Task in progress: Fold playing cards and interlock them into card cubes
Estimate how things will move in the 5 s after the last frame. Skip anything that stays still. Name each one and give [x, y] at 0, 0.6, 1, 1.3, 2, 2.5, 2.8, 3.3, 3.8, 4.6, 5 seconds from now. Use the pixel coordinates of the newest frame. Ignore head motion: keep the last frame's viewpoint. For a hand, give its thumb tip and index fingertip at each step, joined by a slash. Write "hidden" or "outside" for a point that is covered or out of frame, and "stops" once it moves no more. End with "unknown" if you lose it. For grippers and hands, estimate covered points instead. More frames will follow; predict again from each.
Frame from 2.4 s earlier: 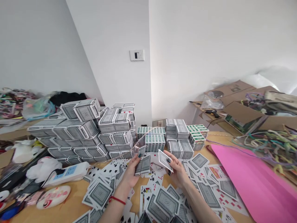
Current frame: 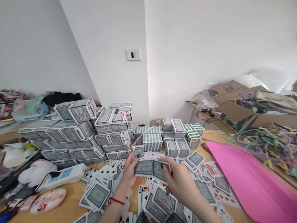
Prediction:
gray-backed playing card: [161, 171] [163, 170] [162, 168] [161, 170] [151, 173] [150, 173] [149, 172] [153, 172] [160, 174] [162, 176] [157, 175]
left hand: [139, 158]/[135, 150] [140, 158]/[135, 149] [139, 157]/[134, 149] [143, 162]/[137, 148] [140, 165]/[137, 150] [138, 165]/[136, 153] [138, 165]/[135, 154] [140, 164]/[138, 155] stops
right hand: [163, 169]/[157, 162] [164, 167]/[159, 160] [164, 164]/[158, 158] [162, 168]/[158, 159] [161, 183]/[155, 182] [158, 185]/[153, 174] [156, 184]/[152, 190] [168, 195]/[161, 187] [172, 181]/[168, 188] [168, 178]/[170, 187] [161, 176]/[163, 187]

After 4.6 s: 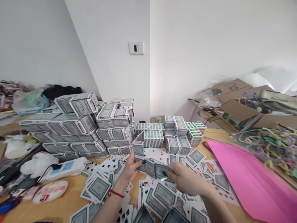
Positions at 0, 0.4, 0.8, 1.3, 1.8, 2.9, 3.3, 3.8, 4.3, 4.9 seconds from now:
gray-backed playing card: [164, 172] [159, 170] [158, 168] [151, 168] [151, 166] [161, 172] [163, 174] [163, 170] [162, 167] [162, 170]
left hand: [145, 160]/[142, 145] [143, 160]/[140, 147] [140, 158]/[137, 149] [140, 158]/[137, 147] [140, 158]/[137, 146] [144, 160]/[140, 145] stops
right hand: [169, 174]/[171, 183] [162, 172]/[164, 182] [163, 172]/[164, 182] [160, 174]/[158, 183] [159, 173]/[156, 180] [163, 173]/[165, 185] [165, 177]/[168, 186] [166, 176]/[166, 186] [164, 168]/[164, 177] [162, 171]/[164, 181]

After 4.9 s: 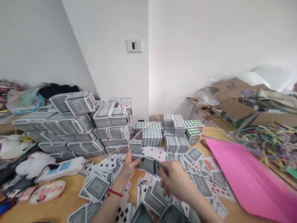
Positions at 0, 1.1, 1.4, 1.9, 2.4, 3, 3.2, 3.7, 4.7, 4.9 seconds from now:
partly built playing-card cube: [140, 156] [140, 157] [139, 156] [136, 155] [135, 154] [136, 155] [137, 156] [141, 154] [135, 155] [135, 155]
gray-backed playing card: [160, 168] [159, 170] [156, 167] [150, 170] [154, 186] [141, 198] [143, 191] [145, 180] [160, 167] [155, 171]
left hand: [142, 158]/[139, 146] [143, 158]/[140, 147] [142, 159]/[139, 148] [140, 158]/[137, 149] [137, 158]/[135, 150] [140, 159]/[137, 151] [141, 159]/[137, 153] [146, 164]/[144, 149] [137, 159]/[135, 148] [137, 159]/[135, 149]
right hand: [160, 170]/[162, 179] [161, 168]/[162, 178] [161, 170]/[160, 179] [156, 176]/[154, 182] [155, 184]/[160, 200] [144, 195]/[153, 210] [145, 191]/[153, 205] [145, 180]/[152, 190] [161, 168]/[166, 181] [156, 172]/[159, 184]

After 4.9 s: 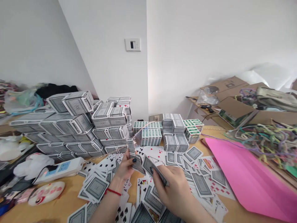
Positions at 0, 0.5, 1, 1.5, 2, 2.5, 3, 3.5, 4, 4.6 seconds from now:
partly built playing-card cube: [134, 155] [134, 155] [135, 156] [137, 157] [140, 159] [140, 158] [141, 158] [138, 154] [139, 155] [140, 158]
gray-backed playing card: [154, 170] [148, 167] [150, 167] [155, 170] [157, 173] [154, 169] [154, 170] [155, 162] [156, 163] [155, 154]
left hand: [136, 159]/[135, 149] [135, 160]/[134, 149] [137, 160]/[133, 149] [141, 162]/[138, 149] [142, 165]/[141, 148] [143, 163]/[141, 146] [145, 163]/[142, 147] [142, 156]/[138, 145] [142, 156]/[138, 144] [143, 159]/[146, 159]
right hand: [156, 172]/[159, 184] [153, 173]/[155, 184] [155, 173]/[157, 181] [159, 173]/[159, 181] [159, 173]/[158, 182] [153, 163]/[157, 178] [153, 160]/[159, 175] [158, 161]/[163, 169] [158, 161]/[161, 169] [161, 155]/[160, 150]

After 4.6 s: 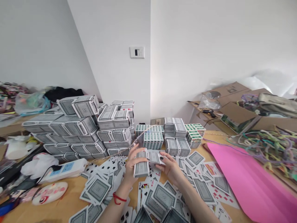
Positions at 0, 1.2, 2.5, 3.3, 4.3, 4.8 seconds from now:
partly built playing-card cube: [142, 161] [145, 172] [141, 167] [142, 168] stops
gray-backed playing card: [156, 157] [158, 165] [155, 162] stops
left hand: [145, 162]/[148, 162] [150, 164]/[150, 161] [147, 162]/[147, 159] [150, 164]/[148, 161] [151, 163]/[150, 161] [151, 162]/[149, 162]
right hand: [163, 158]/[162, 153] [161, 159]/[161, 160] [161, 160]/[163, 166] [163, 163]/[164, 168] [160, 163]/[162, 167] [160, 161]/[161, 166]

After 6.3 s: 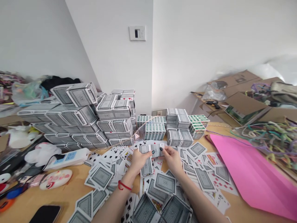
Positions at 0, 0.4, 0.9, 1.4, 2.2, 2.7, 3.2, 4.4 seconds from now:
gray-backed playing card: [157, 151] [158, 150] [161, 151] [159, 153] [155, 148] [158, 152] [158, 151] [151, 142]
left hand: [152, 152]/[151, 149] [153, 152]/[152, 149] [156, 153]/[155, 150] [158, 155]/[156, 152] [152, 151]/[150, 149] [156, 155]/[155, 151] [153, 154]/[151, 150] [141, 144]/[144, 146]
right hand: [163, 148]/[161, 150] [165, 148]/[163, 152] [165, 146]/[159, 143] [164, 147]/[157, 146] [162, 151]/[157, 152] [162, 148]/[158, 154] [164, 148]/[158, 151] [163, 150]/[160, 147]

